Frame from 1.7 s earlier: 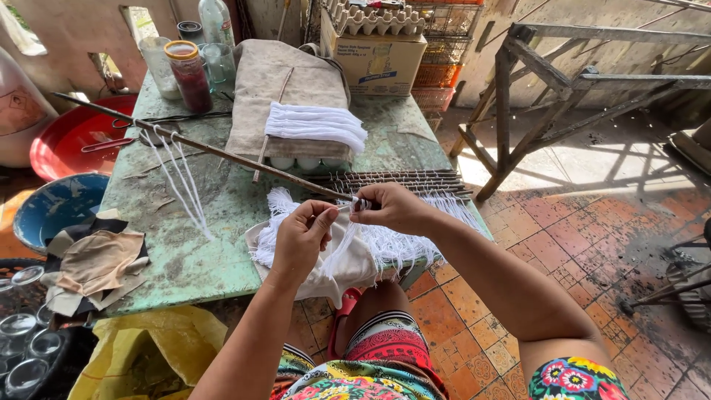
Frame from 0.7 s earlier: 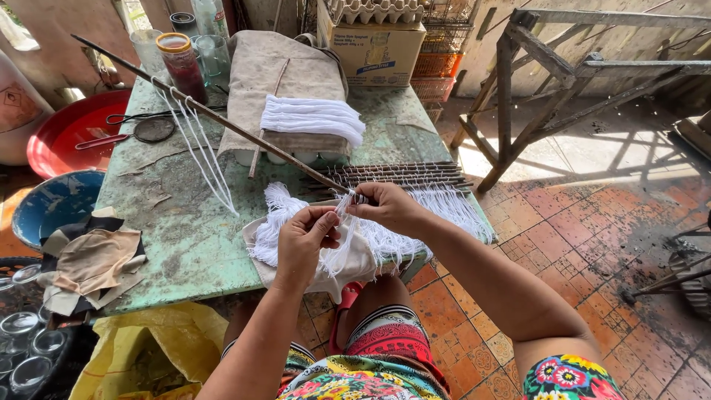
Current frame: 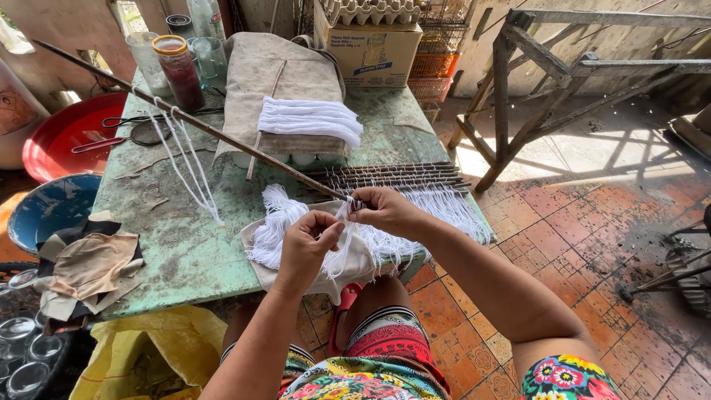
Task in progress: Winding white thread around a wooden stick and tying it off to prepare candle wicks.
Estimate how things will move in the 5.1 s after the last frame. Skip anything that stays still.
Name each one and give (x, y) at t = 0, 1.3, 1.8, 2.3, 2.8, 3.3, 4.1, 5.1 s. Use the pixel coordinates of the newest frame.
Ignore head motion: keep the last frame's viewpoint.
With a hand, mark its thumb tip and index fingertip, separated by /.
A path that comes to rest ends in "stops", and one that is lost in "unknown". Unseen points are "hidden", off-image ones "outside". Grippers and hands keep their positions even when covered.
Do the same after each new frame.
wooden stick with hanging white wicks: (198, 124) (235, 172) (239, 168) (240, 117) (225, 87) (223, 98) (249, 162) (228, 142)
left hand: (342, 227)/(339, 224) (196, 181)/(209, 183) (216, 192)/(224, 183) (326, 261)/(329, 265) (362, 196)/(362, 188) (336, 185)/(334, 185) (234, 179)/(235, 179) (317, 186)/(326, 186)
right hand: (349, 216)/(348, 216) (355, 223)/(359, 227) (369, 222)/(371, 223) (386, 191)/(384, 190) (373, 192)/(375, 189) (368, 201)/(369, 197) (381, 217)/(379, 213) (367, 200)/(366, 206)

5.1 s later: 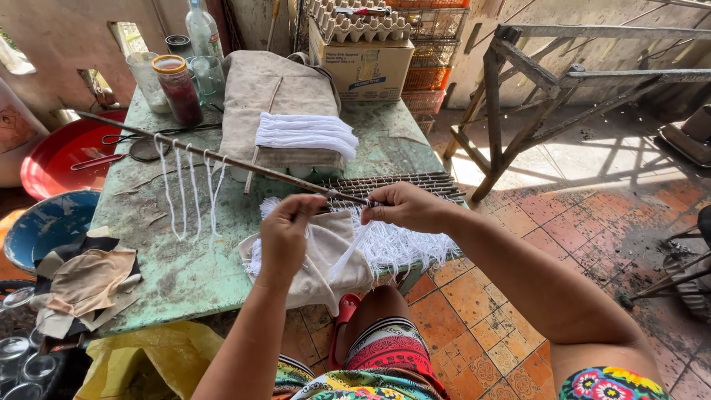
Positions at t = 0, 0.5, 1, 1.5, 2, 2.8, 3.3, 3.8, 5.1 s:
wooden stick with hanging white wicks: (226, 159) (232, 163) (231, 140) (213, 140) (213, 125) (222, 153) (237, 142) (211, 164) (211, 154)
left hand: (313, 200)/(322, 200) (252, 187)/(263, 188) (346, 254)/(349, 249) (350, 219)/(342, 196) (344, 218)/(347, 215) (234, 189)/(240, 188) (316, 289)/(321, 283) (273, 209)/(286, 209) (293, 228)/(304, 217)
right hand: (363, 213)/(362, 219) (369, 212)/(367, 213) (372, 207)/(367, 199) (357, 210)/(357, 205) (353, 206)/(354, 203) (358, 217)/(360, 216) (363, 214)/(364, 213) (345, 218)/(346, 228) (354, 202)/(351, 214)

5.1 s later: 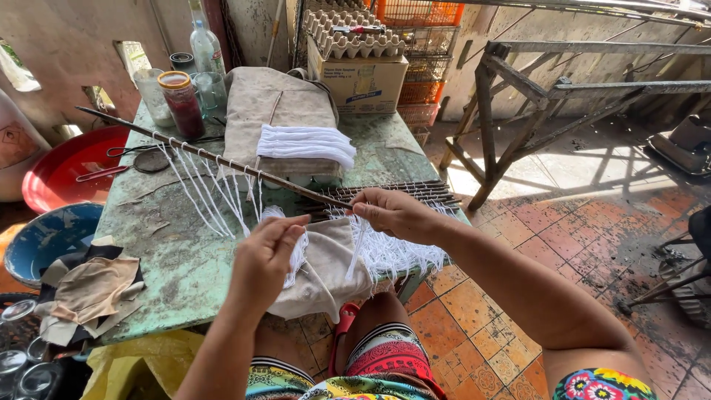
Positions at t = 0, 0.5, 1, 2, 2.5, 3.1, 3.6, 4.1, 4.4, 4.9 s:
wooden stick with hanging white wicks: (219, 160) (235, 160) (225, 166) (214, 149) (215, 157) (199, 150) (218, 174) (219, 164) (227, 140) (207, 171)
left hand: (297, 230)/(307, 220) (350, 238)/(350, 225) (312, 216)/(316, 214) (272, 250)/(274, 240) (327, 241)/(335, 226) (342, 232)/(344, 225) (284, 211)/(291, 211) (277, 243)/(280, 231) (290, 312)/(287, 296) (347, 242)/(339, 220)
right hand: (355, 206)/(352, 217) (354, 221)/(359, 219) (355, 230)/(356, 226) (363, 206)/(355, 216) (359, 217)/(355, 215) (348, 224)/(349, 221) (349, 233)/(352, 230) (352, 229)/(355, 227) (358, 217)/(360, 217) (343, 224)/(345, 227)

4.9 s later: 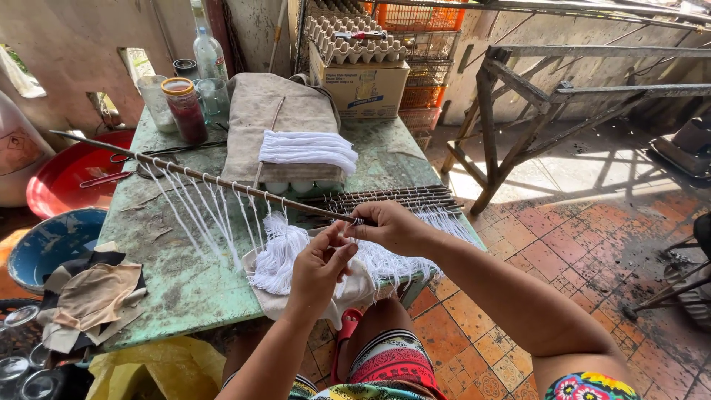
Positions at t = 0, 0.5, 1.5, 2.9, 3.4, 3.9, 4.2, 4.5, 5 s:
wooden stick with hanging white wicks: (209, 178) (218, 182) (214, 164) (219, 164) (201, 204) (184, 213) (199, 198) (202, 195) (229, 138)
left hand: (349, 247)/(341, 225) (278, 224)/(291, 223) (338, 241)/(345, 227) (313, 327)/(315, 313) (340, 237)/(341, 234) (329, 247)/(337, 244) (324, 247)/(331, 244) (329, 250)/(341, 248) (334, 305)/(339, 305)
right hand: (345, 229)/(347, 232) (345, 232)/(348, 236) (348, 223)/(346, 220) (362, 220)/(358, 225) (350, 236)/(349, 236) (344, 239)/(345, 241) (352, 226)/(343, 229) (358, 222)/(345, 216) (403, 184)/(396, 187)

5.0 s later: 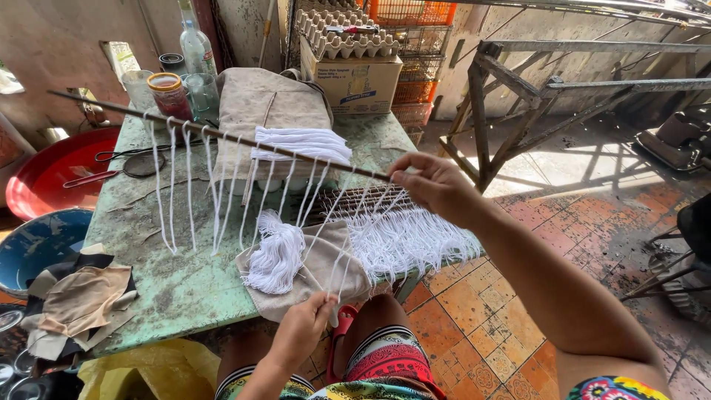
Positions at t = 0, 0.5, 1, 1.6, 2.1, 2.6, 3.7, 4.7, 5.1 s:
wooden stick with hanging white wicks: (222, 136) (362, 160) (444, 210) (456, 222) (458, 210) (488, 248) (372, 213) stops
loose bundle of white threads: (277, 252) (277, 252) (277, 252) (277, 252) (277, 252) (277, 252) (277, 252) (270, 216) (257, 220)
small beige cloth: (317, 270) (317, 270) (317, 270) (317, 270) (317, 270) (317, 270) (317, 270) (295, 258) (274, 267)
left hand: (331, 304)/(336, 303) (192, 165)/(183, 132) (382, 194)/(391, 187) (404, 204)/(405, 201) (363, 184)/(375, 156) (356, 246)/(357, 239) (290, 226)/(285, 223) (237, 257)/(232, 249) (260, 274)/(263, 255)
right hand: (400, 182)/(393, 185) (524, 199)/(512, 199) (591, 253)/(577, 251) (593, 264)/(581, 262) (605, 258)/(593, 256) (646, 258)/(645, 252) (365, 217)/(371, 198) (357, 222)/(364, 201) (357, 220)/(365, 197)

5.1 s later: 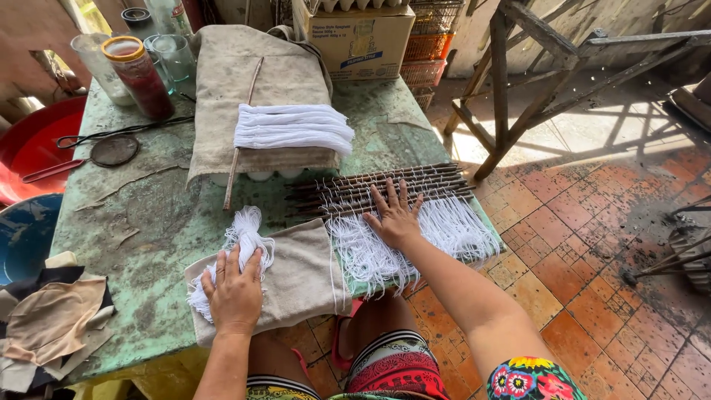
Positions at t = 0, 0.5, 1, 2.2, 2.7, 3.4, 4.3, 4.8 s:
loose bundle of white threads: (235, 258) (231, 271) outside outside outside outside outside outside
left hand: (257, 274)/(258, 252) (267, 243)/(237, 223) (241, 268)/(219, 253) (279, 289)/(272, 287) (229, 274)/(229, 252) (278, 287)/(278, 289) (276, 294)/(282, 296) (300, 291)/(297, 290)
right hand: (363, 212)/(372, 184) (360, 213)/(370, 187) (320, 239)/(309, 229) (274, 315)/(277, 270) (293, 296)/(287, 274) (297, 286)/(296, 267) (307, 264)/(297, 266) (298, 267)/(291, 264)

